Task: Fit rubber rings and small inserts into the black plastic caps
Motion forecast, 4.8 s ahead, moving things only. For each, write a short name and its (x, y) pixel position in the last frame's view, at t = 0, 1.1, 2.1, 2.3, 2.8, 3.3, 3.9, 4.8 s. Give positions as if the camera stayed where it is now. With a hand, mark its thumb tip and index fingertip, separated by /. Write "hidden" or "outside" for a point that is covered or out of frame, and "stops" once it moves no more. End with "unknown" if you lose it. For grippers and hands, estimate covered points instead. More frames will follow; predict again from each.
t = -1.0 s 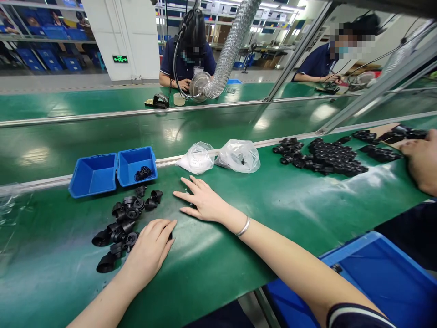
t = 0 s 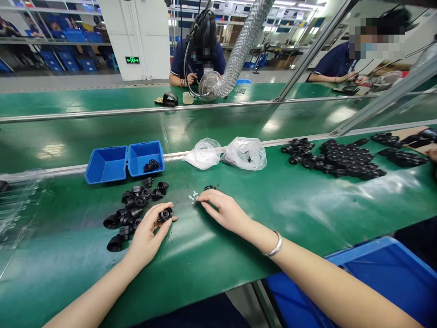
black plastic cap: (165, 215) (185, 223) (179, 219) (177, 218) (184, 222) (180, 222) (186, 224) (186, 226)
left hand: (169, 219)/(172, 206) (189, 219)/(192, 220) (178, 212)/(180, 218) (175, 209)/(182, 219) (191, 228)/(183, 218) (191, 227)/(188, 216) (190, 232)/(192, 214) (190, 234)/(193, 215)
right hand: (204, 204)/(197, 203) (200, 210)/(199, 213) (201, 211)/(202, 214) (200, 212)/(202, 215) (202, 213)/(201, 216) (202, 213)/(201, 217) (194, 225)/(189, 225) (195, 226)/(187, 225)

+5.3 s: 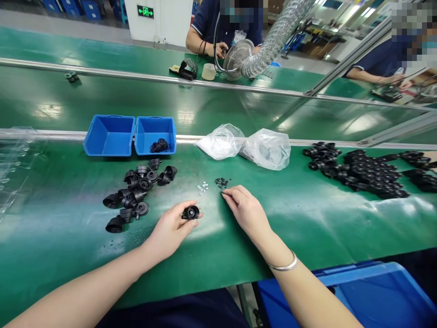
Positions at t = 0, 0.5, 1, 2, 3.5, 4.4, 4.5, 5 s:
black plastic cap: (163, 179) (163, 179) (163, 179) (163, 179) (163, 179) (188, 203) (189, 217) (182, 212)
left hand: (200, 221)/(198, 204) (200, 225)/(201, 207) (198, 224)/(198, 206) (199, 225)/(199, 205) (206, 223)/(206, 215) (191, 207)/(190, 192) (199, 216)/(196, 196) (194, 209)/(196, 208)
right hand: (225, 195)/(222, 195) (202, 216)/(196, 217) (203, 224)/(193, 213) (205, 227)/(193, 212) (288, 186)/(301, 174) (189, 210)/(181, 197) (195, 230)/(182, 211) (209, 192)/(206, 192)

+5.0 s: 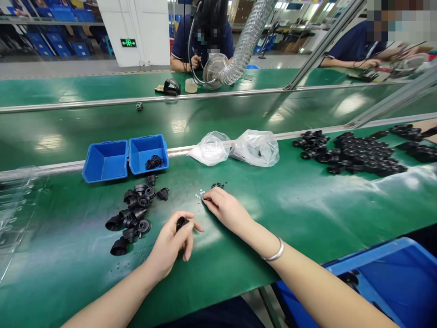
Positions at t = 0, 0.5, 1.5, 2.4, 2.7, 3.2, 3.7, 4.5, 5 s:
black plastic cap: (182, 224) (179, 222) (190, 227) (190, 224) (191, 223) (193, 224) (192, 223) (192, 226) (191, 221)
left hand: (191, 220)/(194, 218) (178, 213)/(197, 225) (196, 233)/(196, 214) (196, 230)/(194, 209) (199, 226)/(196, 210) (200, 228)/(198, 211) (200, 228)/(197, 211) (201, 233)/(201, 215) (196, 229)/(195, 213)
right hand: (206, 201)/(204, 201) (207, 201)/(205, 202) (197, 224)/(192, 227) (196, 220)/(195, 225) (231, 183)/(229, 182) (232, 181)/(231, 184) (234, 183)/(233, 185) (197, 225)/(193, 226) (201, 231)/(188, 222)

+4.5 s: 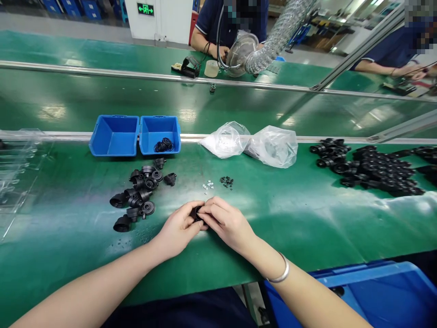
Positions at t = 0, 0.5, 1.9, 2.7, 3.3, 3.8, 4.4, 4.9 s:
black plastic cap: (197, 214) (196, 210) (196, 211) (192, 221) (327, 179) hidden hidden hidden
black plastic cap: (170, 179) (170, 179) (170, 179) (170, 179) (170, 179) (170, 179) (185, 202) (189, 206)
left hand: (207, 222)/(208, 205) (203, 218)/(203, 202) (205, 219)/(206, 201) (200, 216)/(199, 205) (210, 225)/(211, 211) (211, 221)/(209, 210) (185, 203)/(187, 189) (188, 198)/(195, 192)
right hand: (204, 214)/(199, 214) (206, 221)/(195, 210) (213, 219)/(206, 203) (198, 231)/(193, 212) (316, 186)/(330, 177) (209, 189)/(204, 178) (190, 212)/(185, 209) (219, 187)/(218, 190)

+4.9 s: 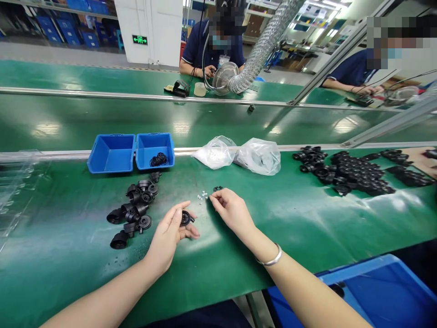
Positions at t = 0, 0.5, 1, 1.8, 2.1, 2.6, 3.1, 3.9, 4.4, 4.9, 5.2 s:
black plastic cap: (186, 218) (186, 223) (183, 220) (191, 224) (193, 225) (194, 227) (191, 222) (194, 225) (192, 221) (193, 221) (195, 225)
left hand: (183, 209)/(190, 204) (186, 213)/(192, 216) (185, 213)/(191, 212) (198, 234)/(199, 215) (194, 234)/(199, 214) (191, 236)/(201, 213) (198, 229)/(196, 211) (200, 233)/(200, 214) (197, 230)/(196, 212) (198, 227)/(198, 210) (197, 223)/(202, 214)
right hand: (213, 197)/(212, 200) (210, 198)/(209, 201) (210, 198)/(209, 202) (200, 229)/(192, 227) (199, 230)/(195, 232) (198, 233)/(192, 231) (231, 198)/(232, 200) (198, 224)/(194, 225) (202, 233)/(189, 221) (206, 225)/(195, 211) (205, 228)/(195, 211)

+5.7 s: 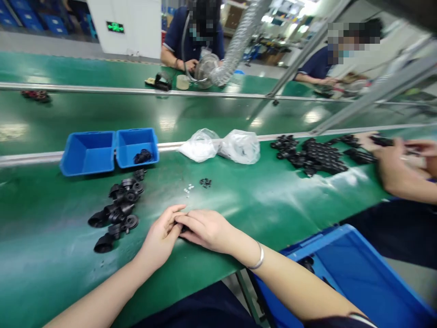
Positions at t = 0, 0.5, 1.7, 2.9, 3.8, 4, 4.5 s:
black plastic cap: (180, 225) (282, 167) hidden hidden hidden hidden hidden
black plastic cap: (140, 174) (140, 174) (176, 204) (177, 213) (176, 213) (177, 213) (181, 216)
left hand: (184, 223)/(187, 207) (191, 221)/(190, 210) (179, 217)/(169, 194) (175, 207)/(180, 205) (182, 211)/(182, 204) (185, 215)/(182, 204) (182, 224)/(185, 205)
right hand: (183, 236)/(175, 220) (267, 180)/(279, 171) (177, 198)/(182, 207) (193, 196)/(193, 199) (196, 197)/(196, 201) (196, 199)/(196, 203) (186, 219)/(180, 219)

